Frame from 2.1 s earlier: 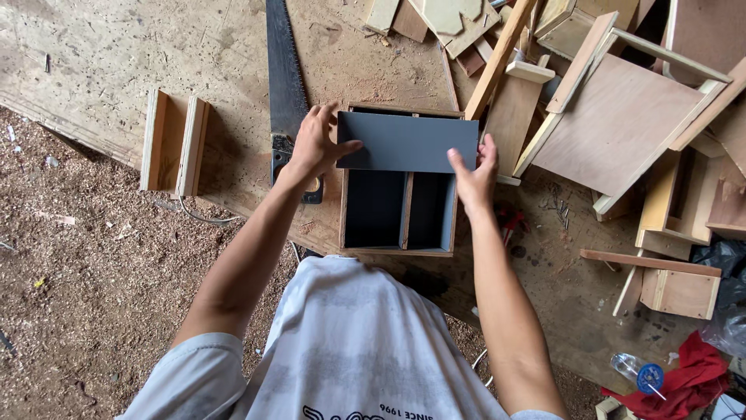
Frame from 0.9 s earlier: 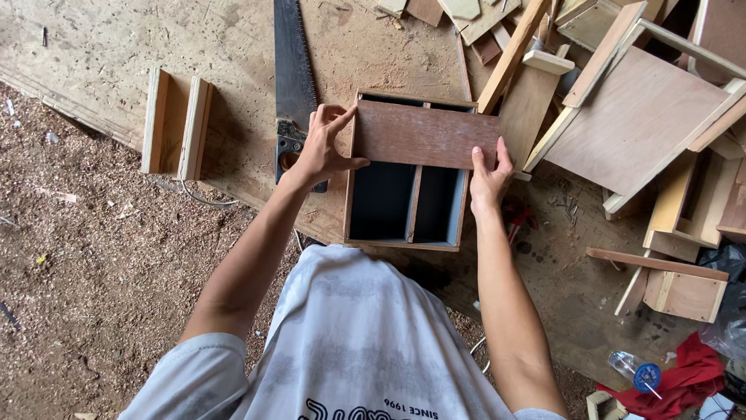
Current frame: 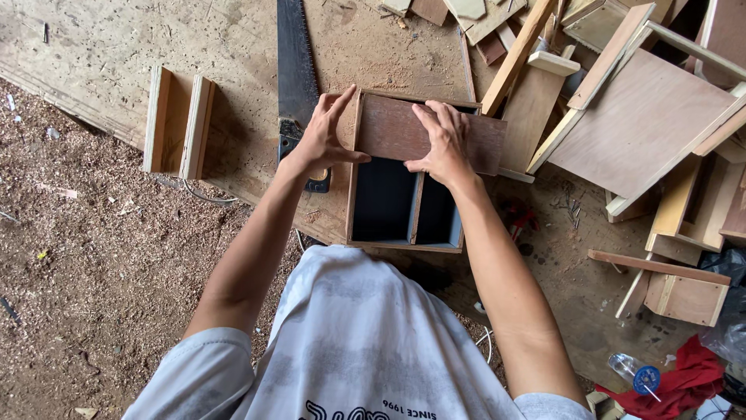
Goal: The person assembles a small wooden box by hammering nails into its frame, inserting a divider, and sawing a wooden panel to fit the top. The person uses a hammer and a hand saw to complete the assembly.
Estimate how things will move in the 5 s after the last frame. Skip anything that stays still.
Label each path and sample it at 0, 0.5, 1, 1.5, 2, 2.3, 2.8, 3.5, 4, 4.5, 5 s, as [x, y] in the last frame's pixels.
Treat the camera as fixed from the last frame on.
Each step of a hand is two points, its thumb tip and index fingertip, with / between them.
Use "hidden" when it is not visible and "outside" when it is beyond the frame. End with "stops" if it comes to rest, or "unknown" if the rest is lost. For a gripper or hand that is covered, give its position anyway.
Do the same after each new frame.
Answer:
brown wooden panel with gray underside: [431, 134] [431, 136] [431, 136] [432, 138] [442, 133] [439, 126] stops
hand saw with black and yellow handle: [297, 84] [297, 84] [297, 84] [297, 84] [297, 84] [297, 84] [303, 76] [381, 83] [455, 138] [451, 143] [445, 140]
left hand: [366, 163]/[354, 85] [358, 170]/[362, 93] [362, 167]/[363, 94] [362, 171]/[364, 98] [407, 166]/[418, 103] [390, 132]/[388, 100] [296, 148]/[284, 143] [242, 63]/[257, 69] [407, 128]/[403, 89] [340, 65]/[349, 52] [407, 108]/[409, 77]
right hand: [408, 171]/[418, 107] [409, 172]/[414, 109] [406, 173]/[415, 108] [418, 160]/[429, 143] [442, 163]/[433, 140] [426, 158]/[425, 137] [307, 173]/[299, 145] [371, 176]/[378, 179] [437, 223]/[434, 228] [434, 226]/[429, 233] [430, 228]/[427, 236]

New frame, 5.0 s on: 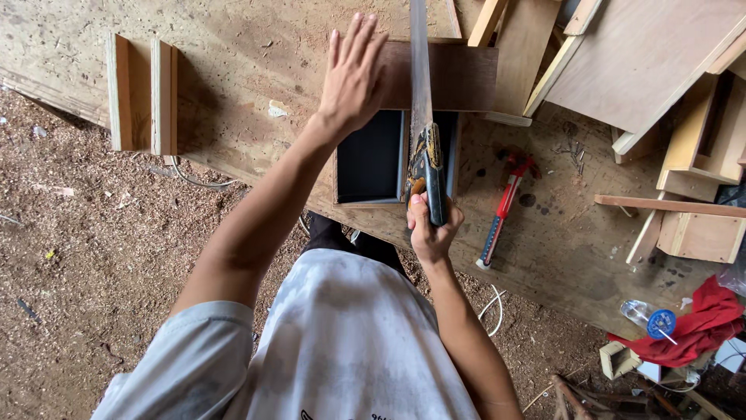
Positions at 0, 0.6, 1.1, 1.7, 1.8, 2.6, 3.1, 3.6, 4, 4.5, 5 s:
hand saw with black and yellow handle: [422, 99] [429, 100] [418, 105] [411, 108] [411, 105] [413, 113] [413, 102] [412, 101] [410, 100] [409, 109] [411, 96]
right hand: [418, 199]/[416, 207] [419, 202]/[416, 210] [412, 204]/[409, 213] [405, 206]/[402, 214] [404, 202]/[401, 212] [407, 210]/[404, 216] [406, 199]/[405, 210] stops

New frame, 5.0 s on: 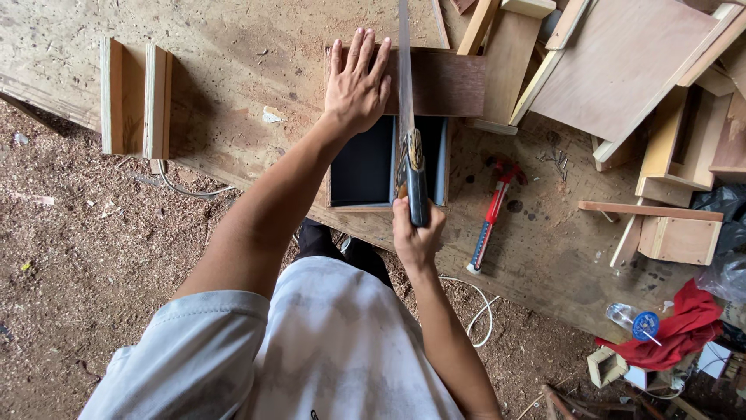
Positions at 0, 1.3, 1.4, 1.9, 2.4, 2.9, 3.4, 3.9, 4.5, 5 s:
brown wooden panel with gray underside: [406, 83] [406, 81] [405, 79] [407, 82] [406, 78] [408, 82] [404, 78] [406, 82] [410, 86] [424, 78]
hand saw with black and yellow handle: [407, 105] [407, 104] [407, 99] [408, 119] [408, 104] [409, 117] [407, 117] [412, 123] [423, 128] [484, 125]
left hand: [387, 78]/[385, 37] [387, 75]/[384, 33] [387, 75]/[385, 34] [386, 75]/[383, 33] [388, 76]/[384, 34] [388, 75]/[385, 32] [387, 74]/[383, 33] [387, 76]/[384, 36] [387, 102]/[373, 49] [396, 97]/[400, 53]
right hand: [399, 207]/[395, 215] [398, 203]/[395, 211] [398, 204]/[395, 214] [399, 209]/[397, 220] [401, 208]/[398, 215] [403, 208]/[400, 216] [403, 222]/[400, 232] [412, 216]/[406, 221] [419, 223]/[416, 230] [452, 237]/[452, 248]

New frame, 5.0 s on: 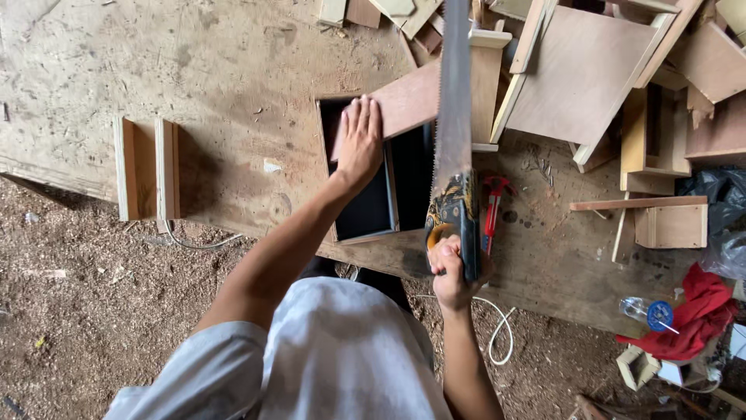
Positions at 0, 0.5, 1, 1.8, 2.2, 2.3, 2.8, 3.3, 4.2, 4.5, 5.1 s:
brown wooden panel with gray underside: [396, 108] [286, 125] [223, 203] [243, 202] [248, 195] [248, 193] [262, 205] [264, 208] [277, 210] [279, 207] [261, 205]
hand saw with black and yellow handle: [452, 138] [428, 141] [222, 134] [125, 122] [146, 127] [146, 127] [146, 127] [146, 127] [125, 148] [148, 196] [255, 230]
wooden box with divider: [382, 166] [382, 166] [382, 166] [382, 166] [293, 160] [295, 159] [278, 132] [292, 115] [288, 100] stops
left hand: [374, 128]/[372, 91] [274, 168]/[260, 129] [235, 220]/[212, 194] [250, 226]/[226, 238] [253, 228]/[229, 239] [253, 228]/[229, 239] [263, 231]/[234, 238] [267, 234]/[242, 239] [289, 235]/[272, 247] [290, 233]/[272, 245] [268, 234]/[247, 247]
right hand: [446, 243]/[448, 253] [456, 232]/[453, 236] [320, 171]/[332, 178] [211, 160]/[191, 138] [330, 219]/[321, 204] [330, 211]/[324, 205] [296, 167]/[291, 158] [315, 163]/[312, 149] [185, 182]/[181, 166] [248, 201]/[246, 200] [356, 230]/[365, 229]

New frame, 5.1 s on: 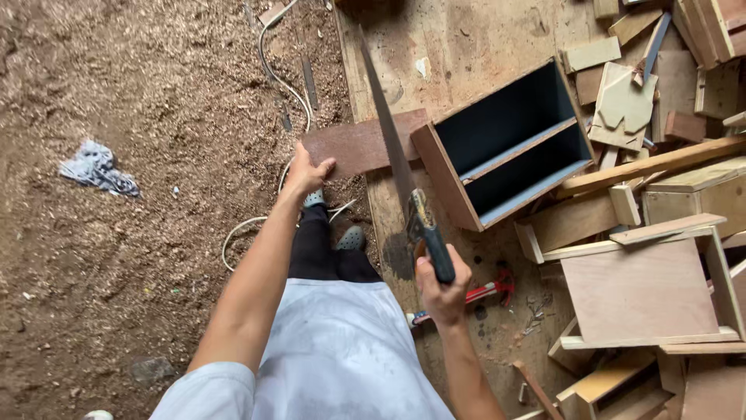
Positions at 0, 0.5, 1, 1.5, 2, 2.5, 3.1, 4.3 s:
brown wooden panel with gray underside: [367, 144] [380, 147] [389, 147] [386, 147] [376, 148] [381, 147] [357, 177] [422, 203]
hand saw with black and yellow handle: [400, 163] [402, 180] [408, 177] [452, 158] [447, 53] [433, 18] [617, 207] [617, 207]
red claw hammer: [470, 296] [470, 296] [470, 296] [470, 296] [470, 296] [470, 296] [538, 344] [549, 235]
left hand: [335, 158]/[310, 140] [347, 161]/[316, 140] [364, 126]/[356, 130] [362, 129]/[357, 120] [357, 136]/[359, 121] [367, 191]/[364, 124] [456, 311]/[470, 300] [413, 230]/[410, 175]
right hand: [422, 256]/[425, 264] [421, 269]/[426, 274] [410, 268]/[407, 271] [428, 235]/[437, 248] [399, 111]/[409, 105] [392, 108]/[408, 81] [451, 290]/[468, 293] [483, 216]/[494, 217]

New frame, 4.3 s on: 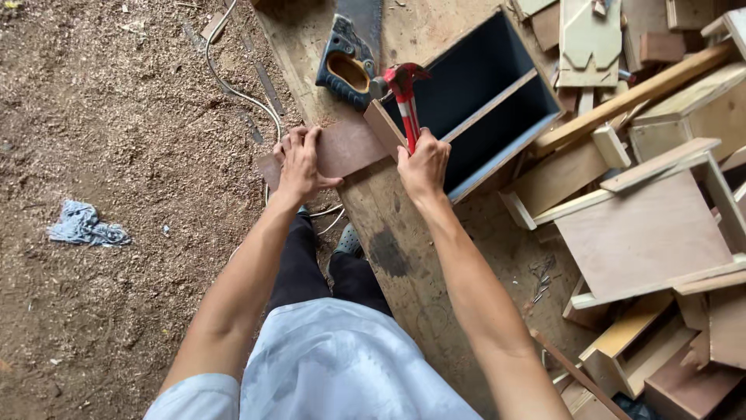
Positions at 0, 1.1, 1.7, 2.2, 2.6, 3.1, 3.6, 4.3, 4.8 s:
brown wooden panel with gray underside: [329, 150] [308, 154] [300, 152] [300, 151] [295, 161] [303, 156] [303, 144] stops
hand saw with black and yellow handle: [357, 16] [357, 16] outside [216, 1] outside [191, 196] [191, 200] [202, 174] [207, 174]
wooden box with divider: [469, 105] [402, 87] [337, 106] stops
red claw hammer: [411, 128] [360, 115] [336, 126] stops
left hand: [341, 184]/[315, 125] [286, 162]/[250, 158] [284, 156]/[266, 159] [285, 158]/[268, 157] [277, 166]/[258, 163] [281, 141]/[277, 145] [278, 124]/[277, 138] [278, 115]/[277, 146] [271, 110]/[275, 139]
right hand: [401, 145]/[412, 142] [371, 115]/[384, 94] [317, 91]/[314, 43] [287, 82]/[293, 58] [288, 118]/[296, 121] [339, 253]/[349, 261] [328, 252]/[343, 260] [332, 237]/[343, 251] [329, 239]/[341, 256]

